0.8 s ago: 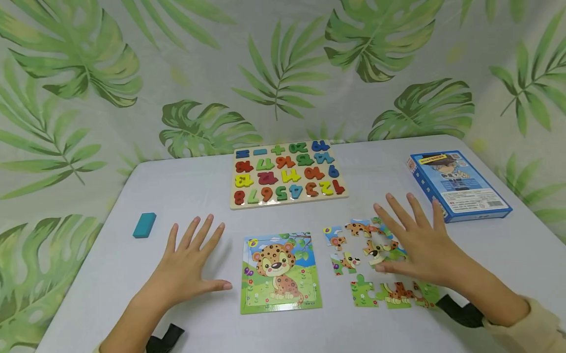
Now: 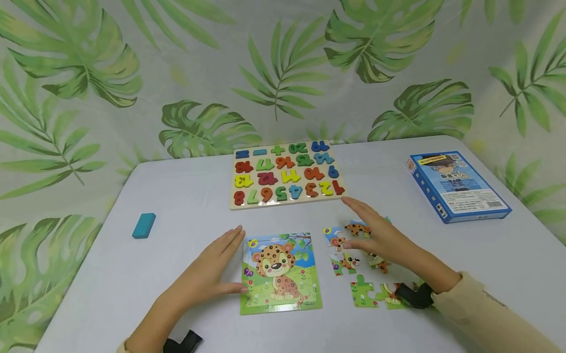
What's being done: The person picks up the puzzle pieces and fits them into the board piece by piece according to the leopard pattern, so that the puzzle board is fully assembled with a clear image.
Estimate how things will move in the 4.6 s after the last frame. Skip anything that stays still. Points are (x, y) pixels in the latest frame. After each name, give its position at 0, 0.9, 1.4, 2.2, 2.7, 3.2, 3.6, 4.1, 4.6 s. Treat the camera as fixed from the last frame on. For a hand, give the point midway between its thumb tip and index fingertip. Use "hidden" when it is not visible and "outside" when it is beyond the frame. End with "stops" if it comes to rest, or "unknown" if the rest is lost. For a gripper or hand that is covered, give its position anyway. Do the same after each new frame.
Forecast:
corner puzzle piece with yellow logo: (336, 236) (336, 237) (329, 227) (262, 252) stops
right hand: (345, 220) (339, 233) (333, 225) (271, 249) (269, 250) (266, 248) (275, 237) (348, 213) (365, 222)

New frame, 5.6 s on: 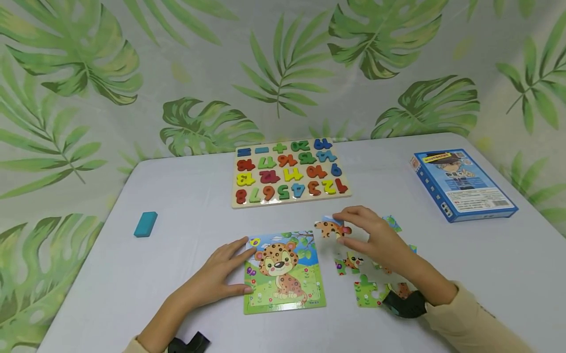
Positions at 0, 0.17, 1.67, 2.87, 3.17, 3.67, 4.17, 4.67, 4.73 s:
puzzle piece with leopard forehead: (331, 227) (308, 236) (281, 248) stops
corner puzzle piece with sky and leaves: (391, 224) (391, 224) (391, 224) (391, 224) (388, 225) (392, 225) (368, 220) (307, 245) (305, 246)
right hand: (339, 229) (318, 238) (285, 250) (393, 215) (393, 221) (395, 223) (373, 220) (315, 242) (312, 243)

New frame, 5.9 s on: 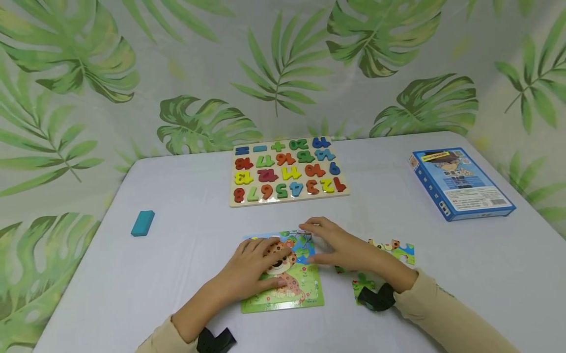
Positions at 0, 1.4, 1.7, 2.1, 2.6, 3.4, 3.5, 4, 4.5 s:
puzzle piece with purple butterfly and cheek: (339, 270) (346, 258) (338, 251) (296, 255) (263, 270) stops
left hand: (292, 263) (253, 271) (253, 272) (252, 275) (253, 276) (256, 281) stops
right hand: (307, 241) (348, 258) (342, 252) (303, 255) (271, 270) (266, 268) (266, 268) (290, 252) (361, 238)

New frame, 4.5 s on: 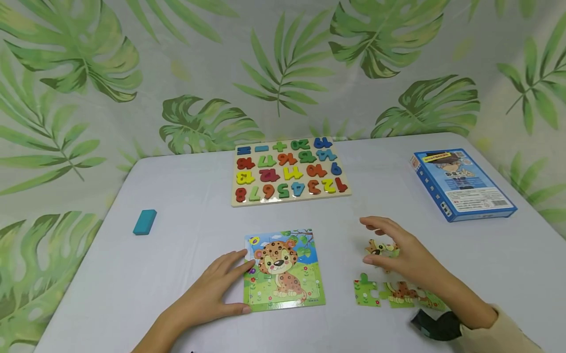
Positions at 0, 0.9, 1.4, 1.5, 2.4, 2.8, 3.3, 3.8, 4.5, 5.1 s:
puzzle piece with leopard nose: (378, 249) (379, 253) (340, 249) (325, 251) (283, 266) stops
right hand: (363, 238) (377, 252) (338, 247) (325, 250) (283, 264) (282, 266) (292, 259) (369, 232) (402, 243) (402, 250)

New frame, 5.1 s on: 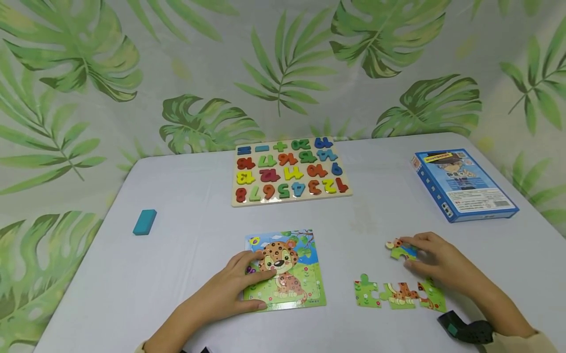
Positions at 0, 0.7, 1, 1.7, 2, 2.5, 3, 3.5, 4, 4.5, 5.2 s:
puzzle piece with leopard eye and blue-green edge: (403, 250) (325, 258) (304, 263) (301, 263) (309, 264) stops
green grass corner puzzle piece: (367, 292) (367, 292) (367, 292) (367, 292) (367, 292) (367, 292) (367, 292) (367, 291) (362, 290) (311, 288) (273, 289)
left hand: (276, 287) (280, 287) (283, 285) (290, 284) (289, 283) (266, 276) (252, 281) (254, 282) (254, 282) (262, 282) (265, 284)
right hand: (403, 250) (330, 259) (309, 264) (304, 265) (309, 264) (348, 267) (366, 282) (364, 286) (359, 286) (310, 283) (273, 284)

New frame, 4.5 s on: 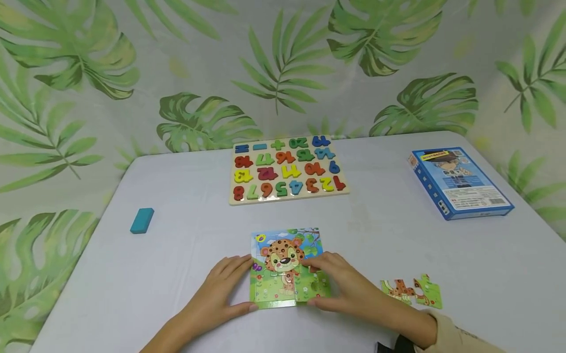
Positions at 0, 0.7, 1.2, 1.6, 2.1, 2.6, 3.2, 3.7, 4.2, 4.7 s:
green grass corner puzzle piece: (309, 285) (271, 287) stops
puzzle piece with leopard body and paws: (399, 288) (399, 288) (399, 288) (399, 288) (399, 288) (399, 288) (397, 290) (389, 286) (334, 281) (295, 285)
left hand: (260, 280) (263, 282) (267, 299) (266, 298) (266, 298) (266, 298) (266, 298) (266, 299) (267, 297) (273, 297)
right hand: (307, 280) (271, 282) (269, 284) (282, 278) (345, 262) (390, 268) (388, 285) (382, 286) (329, 279) (292, 284)

